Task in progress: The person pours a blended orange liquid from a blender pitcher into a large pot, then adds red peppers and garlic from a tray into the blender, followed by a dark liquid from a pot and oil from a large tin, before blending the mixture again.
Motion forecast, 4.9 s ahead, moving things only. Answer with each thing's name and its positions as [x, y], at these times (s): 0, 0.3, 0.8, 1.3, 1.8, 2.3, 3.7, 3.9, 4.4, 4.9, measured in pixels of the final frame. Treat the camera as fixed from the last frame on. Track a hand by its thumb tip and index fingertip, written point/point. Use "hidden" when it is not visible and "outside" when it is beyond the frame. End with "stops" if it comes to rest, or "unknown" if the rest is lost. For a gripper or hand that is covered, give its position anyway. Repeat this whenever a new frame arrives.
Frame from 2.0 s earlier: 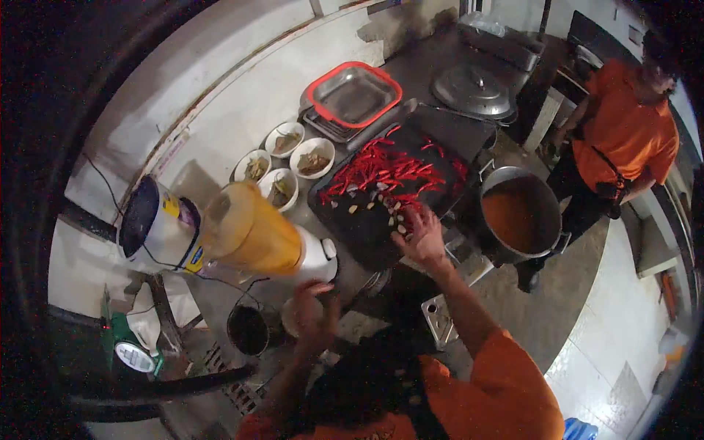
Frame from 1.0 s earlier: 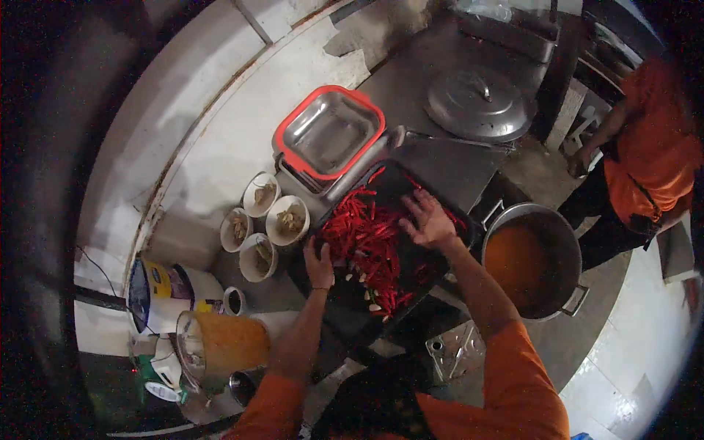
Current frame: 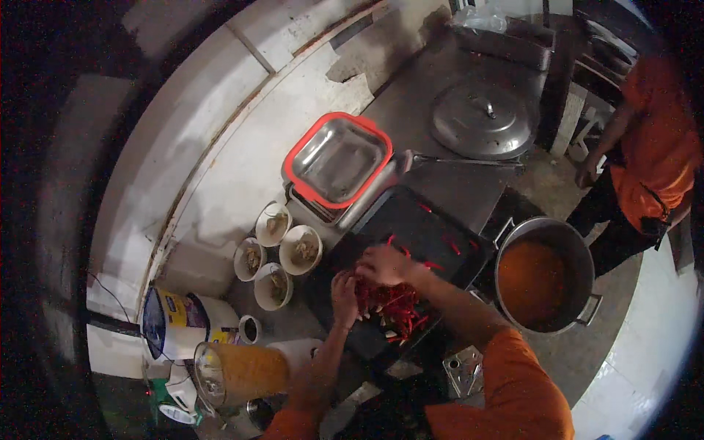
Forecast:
bunch of red chili peppers: [376, 288] [381, 276] [375, 280] [383, 272] [367, 264] [370, 260] [177, 334] [185, 334] [251, 377] [251, 377]
left hand: [354, 279]/[353, 274] [344, 270]/[340, 267] [339, 281]/[335, 277] [340, 280]/[335, 274] [362, 275]/[358, 268] [352, 267]/[356, 262] [149, 364]/[151, 356] [151, 366]/[156, 359] [162, 358]/[179, 360] [174, 357]/[189, 352]
right hand: [366, 274]/[360, 264] [398, 230]/[403, 213] [404, 254]/[408, 232] [448, 248]/[460, 233] [371, 276]/[375, 260] [377, 258]/[369, 253] [157, 342]/[152, 337] [165, 343]/[163, 342] [172, 363]/[180, 364] [189, 377]/[198, 371]

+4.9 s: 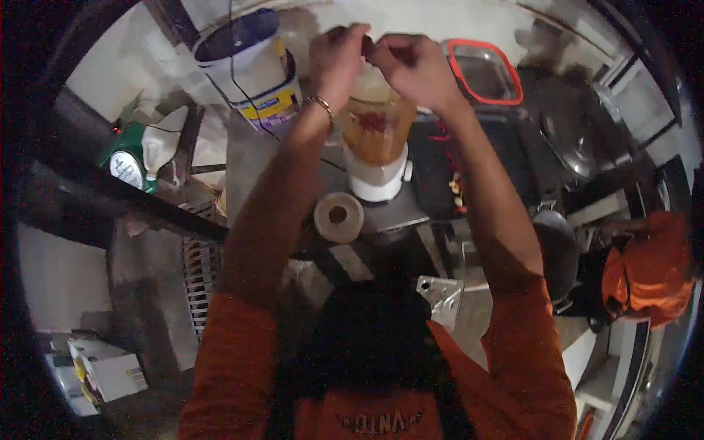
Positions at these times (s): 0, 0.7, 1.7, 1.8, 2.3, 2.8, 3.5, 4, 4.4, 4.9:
single red chili pepper: hidden hidden hidden hidden hidden [451, 292] [366, 203] [360, 108] hidden hidden
left hand: [360, 30]/[363, 46] [360, 21]/[360, 32] [399, 263]/[399, 258] [401, 265]/[401, 261] [394, 256]/[393, 252] [446, 294]/[447, 287] [357, 208]/[354, 196] [338, 95]/[334, 90] [388, 169]/[380, 159] [417, 237]/[413, 230]
right hand: [376, 51]/[378, 59] [520, 220]/[511, 215] [400, 366]/[399, 367] [395, 374]/[399, 374] [401, 359]/[405, 359] [441, 312]/[437, 313] [447, 298]/[450, 295] [461, 233]/[476, 225] [453, 203]/[468, 167] [479, 218]/[496, 184]

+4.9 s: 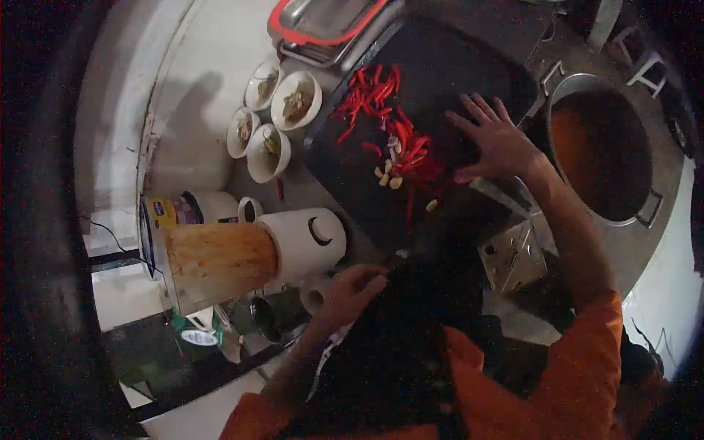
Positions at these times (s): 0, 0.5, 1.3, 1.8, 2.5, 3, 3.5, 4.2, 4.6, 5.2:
bunch of red chili peppers: [400, 137] [400, 137] [400, 137] [400, 137] [403, 134] [387, 122] [395, 146] [369, 133] [366, 146] [345, 99]
single red chili pepper: [279, 189] [279, 178] [213, 156] hidden hidden hidden hidden hidden hidden hidden
left hand: [382, 287]/[378, 276] [381, 318]/[379, 309] [379, 293]/[380, 285] [379, 273]/[378, 264] [435, 203]/[438, 193] [382, 184]/[372, 172] [346, 165]/[339, 159] [367, 146]/[361, 137] [353, 141]/[359, 131] [307, 79]/[323, 80]
right hand: [461, 184]/[450, 116] [299, 198]/[295, 196] [214, 164]/[222, 158] [153, 274]/[150, 260] [433, 156]/[432, 134] [400, 103]/[403, 84] [369, 133]/[361, 117] [374, 140]/[374, 122] [375, 126]/[362, 122] [342, 66]/[329, 69]

